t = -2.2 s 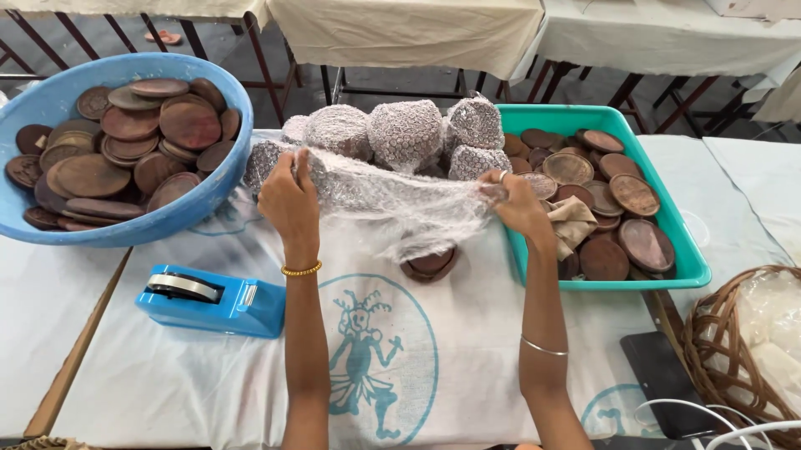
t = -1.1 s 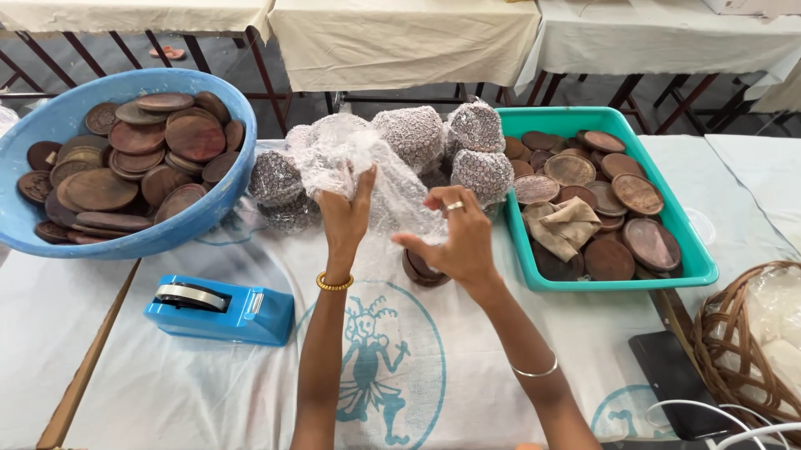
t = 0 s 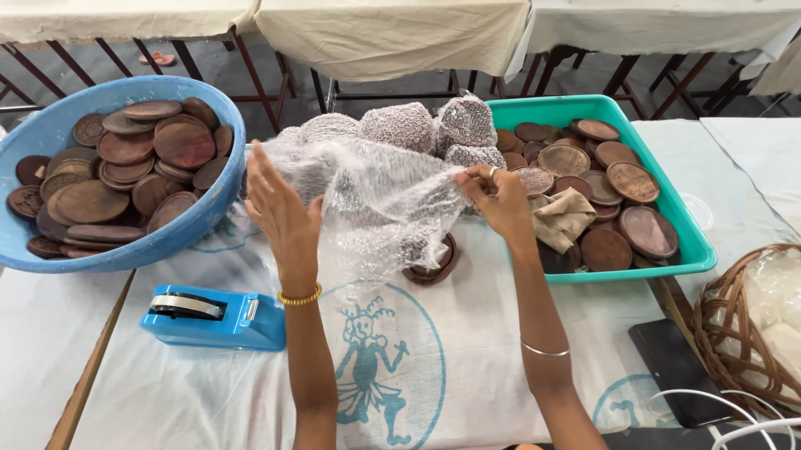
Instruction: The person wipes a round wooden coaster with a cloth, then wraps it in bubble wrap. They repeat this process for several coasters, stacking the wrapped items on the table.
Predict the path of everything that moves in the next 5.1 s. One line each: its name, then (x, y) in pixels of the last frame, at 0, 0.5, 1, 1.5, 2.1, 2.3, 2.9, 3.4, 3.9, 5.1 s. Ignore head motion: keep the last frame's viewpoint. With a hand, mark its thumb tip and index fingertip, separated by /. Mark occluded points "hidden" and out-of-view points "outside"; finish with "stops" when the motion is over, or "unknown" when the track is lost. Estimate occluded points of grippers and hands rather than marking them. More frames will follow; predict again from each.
clear bubble wrap sheet: (369, 202) (300, 238) (301, 246) (303, 248) (310, 253) (308, 252) (307, 250) (313, 245) (306, 247) (312, 253)
left hand: (321, 192)/(262, 154) (446, 236)/(423, 166) (431, 234)/(413, 204) (431, 238)/(404, 228) (435, 257)/(411, 250) (440, 277)/(424, 257) (436, 237)/(417, 209) (435, 210)/(431, 197) (417, 199)/(413, 196) (431, 215)/(417, 227)
right hand: (457, 177)/(457, 178) (435, 199)/(441, 191) (441, 224)/(435, 206) (437, 218)/(435, 213) (426, 211)/(428, 203) (445, 182)/(449, 183) (485, 169)/(484, 164) (448, 191)/(452, 185) (432, 214)/(427, 204) (447, 197)/(449, 183)

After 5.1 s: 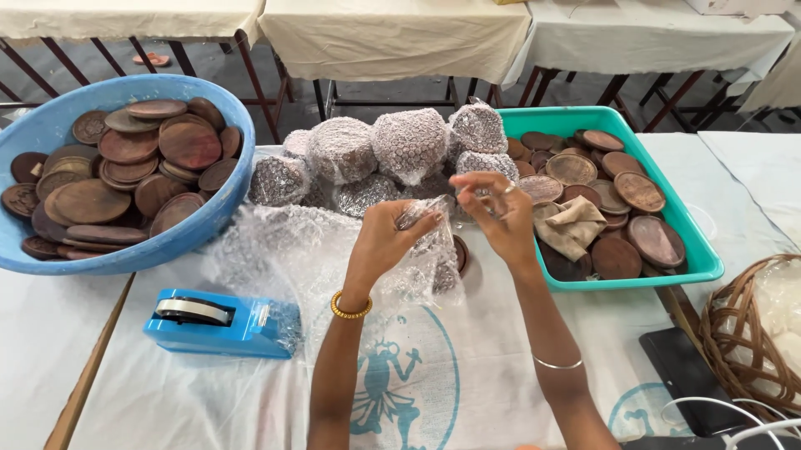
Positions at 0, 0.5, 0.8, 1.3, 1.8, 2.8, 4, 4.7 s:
clear bubble wrap sheet: (319, 252) (316, 255) (327, 259) (320, 281) (320, 257) (319, 256) (316, 258) (301, 258)
left hand: (439, 217)/(424, 228) (446, 218)/(422, 223) (456, 235)/(422, 240) (449, 257)/(446, 238) (443, 214)/(437, 199) (431, 211)/(430, 204) (414, 197)/(408, 192) (405, 197)/(397, 194)
right hand: (457, 199)/(459, 185) (451, 200)/(454, 195) (463, 185)/(467, 185) (511, 163)/(510, 167) (473, 189)/(478, 183) (465, 185)/(471, 176) (502, 167)/(503, 156) (671, 175)/(655, 182)

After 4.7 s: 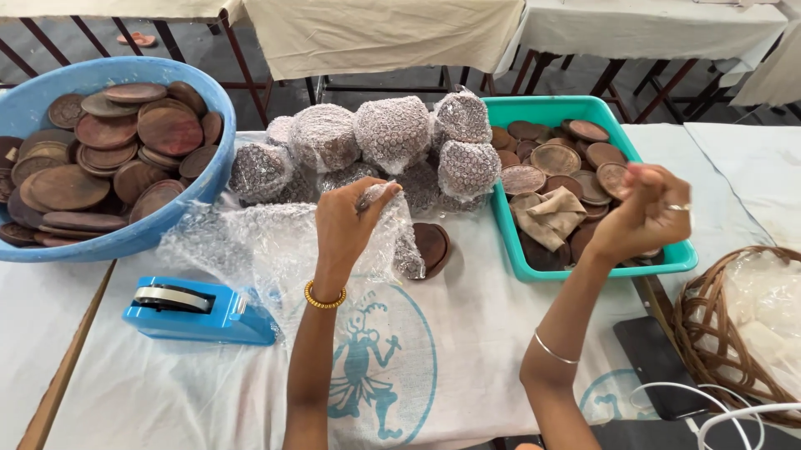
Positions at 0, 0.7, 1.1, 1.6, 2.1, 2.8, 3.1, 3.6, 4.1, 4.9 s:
clear bubble wrap sheet: (290, 247) (291, 247) (288, 241) (289, 240) (334, 239) (395, 269) (412, 267) (396, 273) (381, 283) (358, 263)
left hand: (395, 187)/(387, 184) (396, 197)/(387, 190) (400, 199)/(392, 189) (407, 199)/(403, 189) (424, 206)/(424, 177) (366, 185)/(365, 175) (377, 198)/(367, 166) (416, 198)/(436, 190) (412, 181)/(415, 174) (419, 189)/(417, 184)
right hand: (658, 167)/(642, 174) (695, 177)/(725, 165) (651, 148)/(665, 141) (656, 153)/(659, 146) (418, 226)/(421, 174) (461, 209)/(475, 195) (467, 192)/(480, 184) (451, 208)/(461, 175) (437, 231)/(438, 196) (441, 196)/(440, 189)

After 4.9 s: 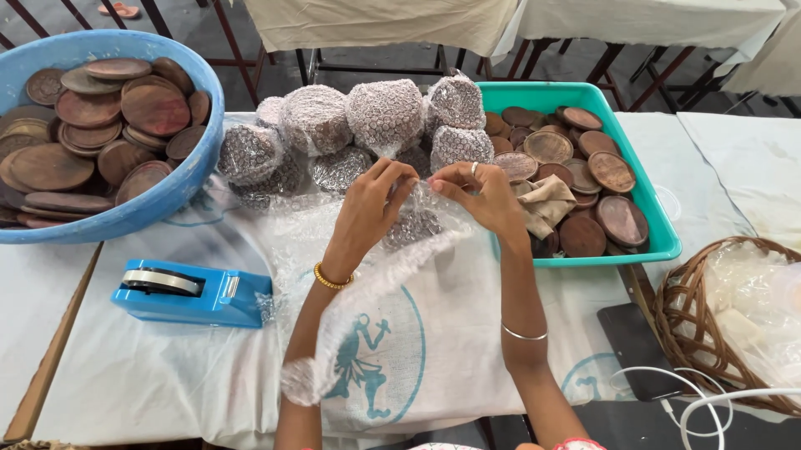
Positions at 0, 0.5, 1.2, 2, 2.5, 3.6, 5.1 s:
clear bubble wrap sheet: (350, 256) (352, 259) (361, 270) (347, 260) (342, 263) (346, 260) (337, 265)
left hand: (413, 183)/(411, 177) (429, 199)/(424, 194) (432, 209)/(434, 209) (410, 201)/(427, 199) (416, 200)/(420, 197) (422, 207)/(414, 205) (417, 192)/(415, 169)
right hand: (435, 189)/(434, 182) (438, 185)/(439, 185) (443, 175)/(445, 176) (517, 140)/(516, 127) (534, 137)/(521, 156) (491, 169)/(496, 186) (436, 183)/(436, 167)

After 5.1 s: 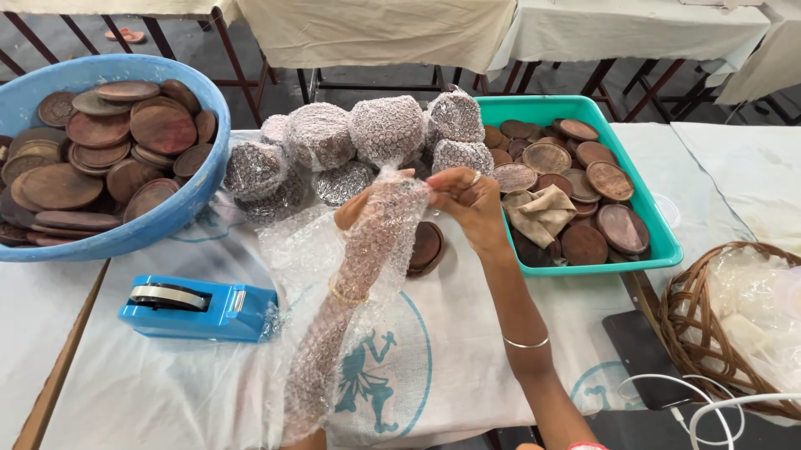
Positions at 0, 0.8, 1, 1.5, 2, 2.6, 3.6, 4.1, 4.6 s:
clear bubble wrap sheet: (340, 275) (340, 275) (341, 275) (342, 274) (345, 266) (340, 275) (336, 262) (346, 265) (345, 259)
left hand: (417, 204)/(414, 181) (338, 236)/(330, 221) (337, 231)/(327, 218) (351, 215)/(340, 204) (420, 193)/(405, 187) (419, 199)/(405, 199) (430, 218)/(423, 188) (408, 184)/(406, 183) (367, 165)/(381, 182)
right hand: (435, 194)/(435, 179) (669, 155)/(655, 160) (664, 157)/(675, 159) (674, 170)/(682, 162) (622, 170)/(633, 161) (424, 213)/(422, 201) (442, 189)/(441, 185) (404, 209)/(420, 193) (424, 203)/(430, 198)

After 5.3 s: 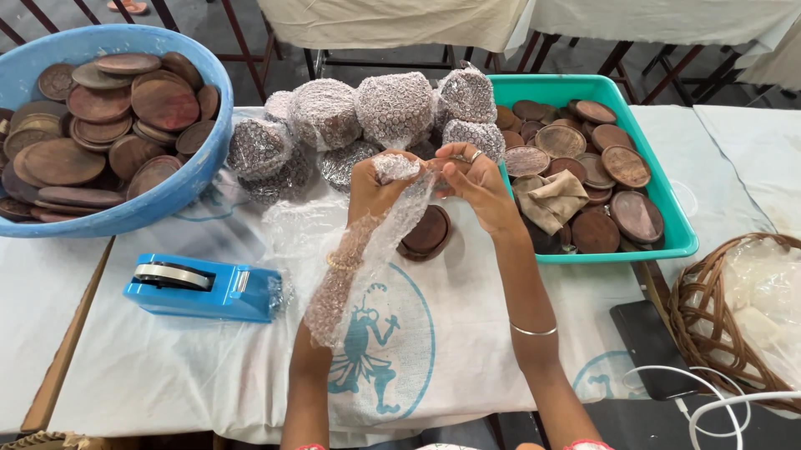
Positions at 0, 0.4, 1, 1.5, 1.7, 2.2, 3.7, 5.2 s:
clear bubble wrap sheet: (344, 240) (343, 241) (333, 235) (317, 239) (317, 243) (313, 244) (341, 218) (374, 203)
left hand: (421, 171)/(421, 165) (420, 172)/(418, 163) (442, 207)/(442, 199) (413, 209)/(440, 197) (409, 205)/(438, 195) (404, 188)/(424, 180) (391, 160)/(389, 141) (323, 140)/(317, 126)
right hand: (444, 169)/(440, 155) (441, 174)/(435, 161) (457, 159)/(452, 160) (518, 133)/(515, 142) (538, 139)/(538, 141) (559, 134)/(564, 116) (423, 185)/(429, 171) (444, 206)/(448, 194)

